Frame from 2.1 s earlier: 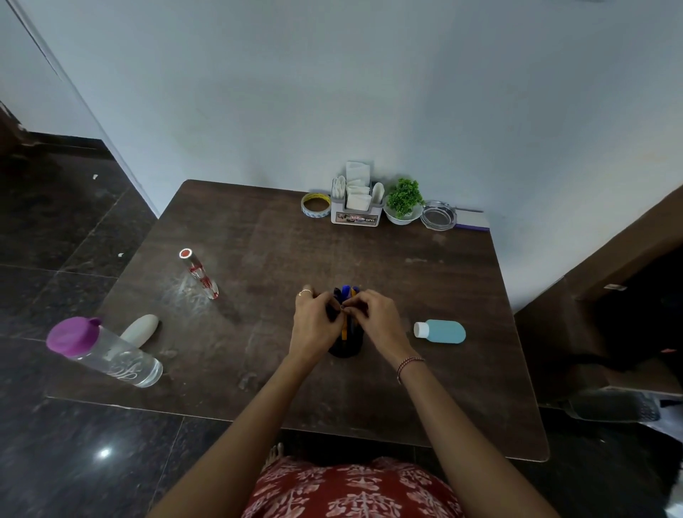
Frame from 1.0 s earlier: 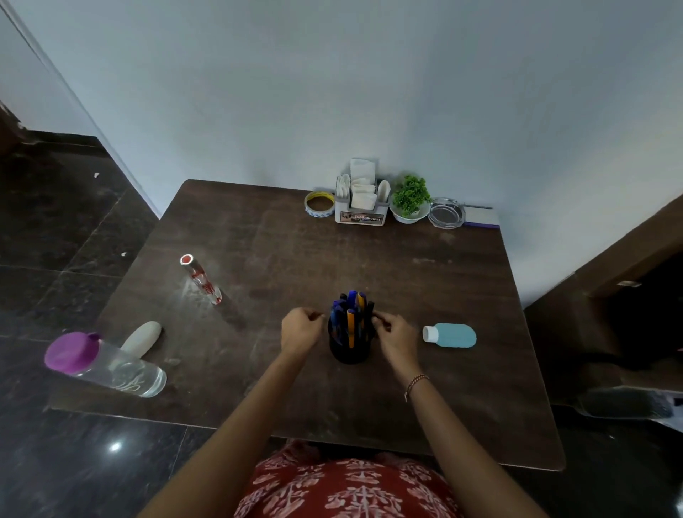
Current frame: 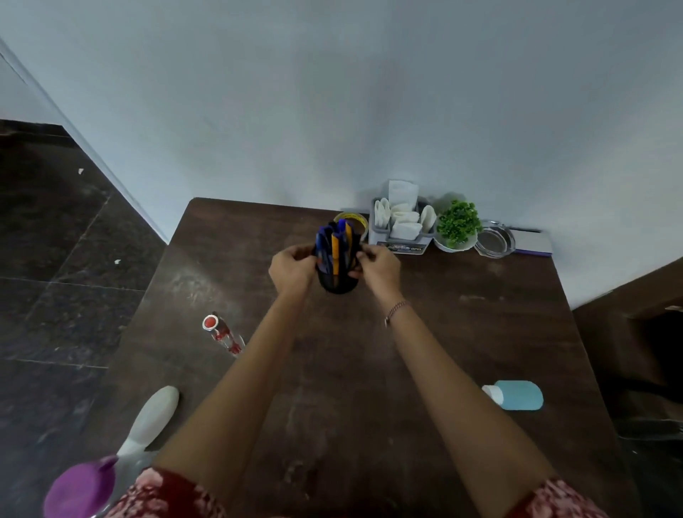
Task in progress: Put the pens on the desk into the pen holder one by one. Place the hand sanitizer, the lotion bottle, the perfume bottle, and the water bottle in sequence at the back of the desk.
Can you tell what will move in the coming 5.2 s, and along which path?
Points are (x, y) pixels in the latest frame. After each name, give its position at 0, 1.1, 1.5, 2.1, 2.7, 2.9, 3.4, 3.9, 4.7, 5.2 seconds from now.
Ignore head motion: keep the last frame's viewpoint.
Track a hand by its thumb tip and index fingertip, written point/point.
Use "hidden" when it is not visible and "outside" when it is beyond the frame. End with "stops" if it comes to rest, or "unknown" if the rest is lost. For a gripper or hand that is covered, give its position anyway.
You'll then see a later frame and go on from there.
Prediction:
black mesh pen holder with pens: (337, 264) (312, 202) (316, 208) (315, 213) stops
light blue sanitizer bottle: (515, 395) (515, 395) (515, 395) (515, 395) (515, 395) (515, 395) (515, 395) (517, 396) (468, 364) (397, 330)
left hand: (313, 262)/(312, 246) (291, 202)/(292, 189) (295, 203)/(299, 192) (286, 210)/(287, 195) (341, 279)/(342, 269) (382, 311)/(383, 299) (469, 371)/(467, 361) (493, 393)/(484, 385) (437, 367)/(431, 362) (372, 330)/(367, 336)
right hand: (361, 255)/(358, 248) (329, 205)/(333, 198) (333, 209)/(335, 203) (341, 207)/(344, 202) (396, 266)/(391, 263) (438, 303)/(429, 298) (533, 362)/(523, 356) (545, 397)/(543, 385) (486, 365)/(491, 353) (405, 326)/(414, 309)

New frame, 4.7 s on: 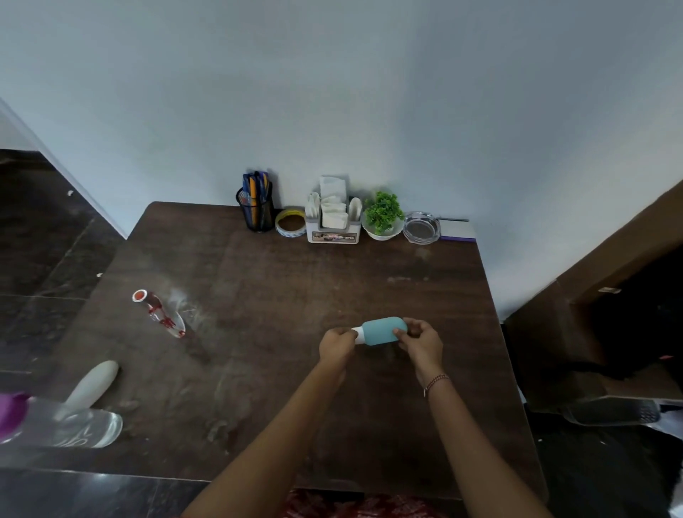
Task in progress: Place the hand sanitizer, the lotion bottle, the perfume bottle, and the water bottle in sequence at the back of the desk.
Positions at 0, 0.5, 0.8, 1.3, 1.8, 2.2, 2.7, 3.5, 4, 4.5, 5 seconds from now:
light blue sanitizer bottle: (380, 331) (311, 301) (266, 264) (206, 207) (216, 193) stops
white lotion bottle: (92, 386) (92, 386) (92, 386) (92, 386) (92, 386) (92, 386) (92, 386) (92, 386) (92, 386) (91, 387) (81, 376)
left hand: (352, 334)/(351, 332) (290, 301)/(286, 307) (261, 256)/(263, 246) (205, 200)/(202, 197) (206, 193)/(207, 192) (216, 197)/(215, 196) (214, 191)/(214, 184) (128, 201)/(135, 198) (55, 304)/(54, 301) (78, 378)/(80, 371) (73, 372)/(76, 365)
right hand: (396, 331)/(404, 322) (321, 297)/(329, 283) (274, 260)/(280, 247) (215, 194)/(217, 190) (215, 182)/(222, 178) (226, 184)/(231, 183) (229, 182)/(231, 176) (142, 207)/(145, 199) (40, 322)/(42, 314) (104, 386)/(124, 371) (92, 367)/(110, 359)

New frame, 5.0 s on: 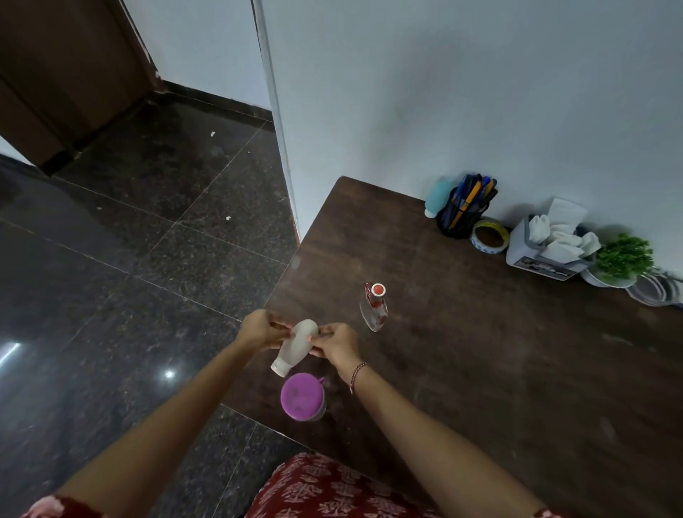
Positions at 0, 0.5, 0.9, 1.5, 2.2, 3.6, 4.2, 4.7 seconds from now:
white lotion bottle: (296, 346) (328, 252) (387, 209) (415, 179) (419, 192) stops
left hand: (288, 339)/(286, 330) (319, 248)/(318, 234) (385, 199)/(385, 185) (411, 172)/(413, 166) (411, 187)/(414, 183) (372, 252)/(378, 230) (356, 308)/(376, 284) (360, 300)/(367, 288)
right hand: (309, 341)/(316, 335) (338, 239)/(346, 231) (398, 192)/(403, 186) (424, 165)/(426, 162) (425, 171)/(429, 173) (423, 232)/(422, 227) (376, 317)/(385, 298) (378, 305)/(385, 294)

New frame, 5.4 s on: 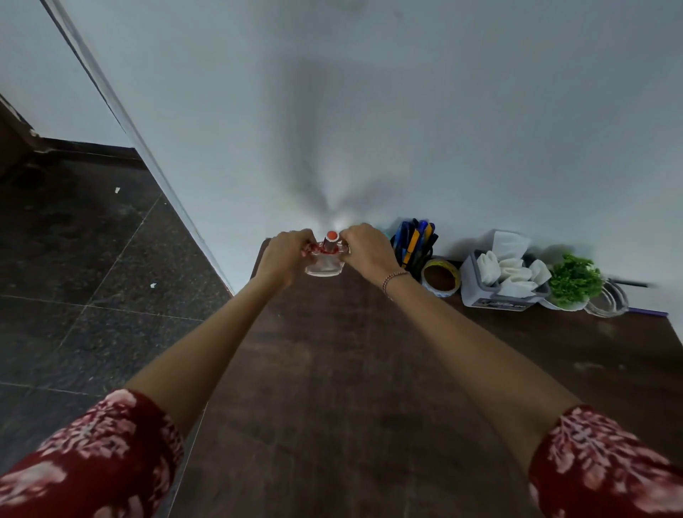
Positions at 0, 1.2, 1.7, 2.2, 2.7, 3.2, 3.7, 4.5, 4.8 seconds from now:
clear water bottle with purple lid: outside outside outside outside outside outside outside (290, 377) (282, 303)
left hand: (312, 260)/(314, 248) (315, 244)/(315, 214) (283, 261)/(281, 237) (232, 415)/(231, 388) outside outside outside/(277, 484) (309, 362)/(288, 332) (298, 294)/(283, 268)
right hand: (339, 254)/(345, 246) (353, 230)/(342, 193) (341, 292)/(357, 262) (332, 433)/(316, 414) outside outside outside/(301, 493) (276, 342)/(285, 280) (278, 278)/(277, 237)

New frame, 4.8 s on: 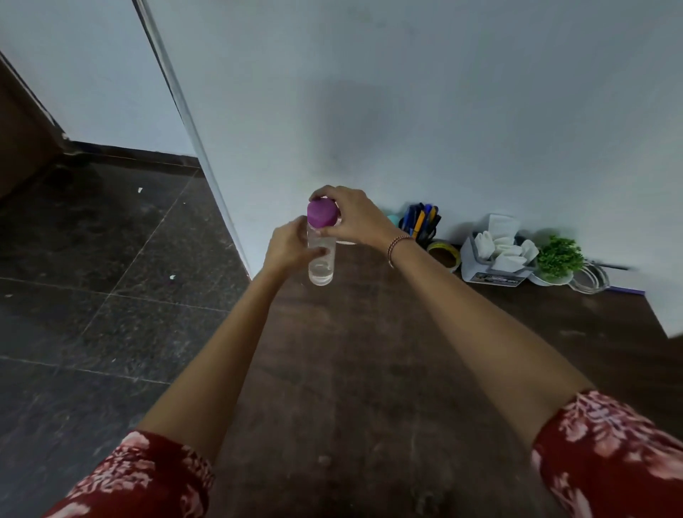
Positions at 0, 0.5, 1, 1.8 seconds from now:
clear water bottle with purple lid: (321, 242) (310, 206) (313, 198) (315, 195)
left hand: (325, 252)/(313, 232) (320, 205)/(302, 189) (310, 207)/(305, 184) (321, 205)/(315, 186)
right hand: (313, 233)/(312, 201) (319, 192)/(298, 172) (306, 188)/(312, 166) (298, 172)/(325, 159)

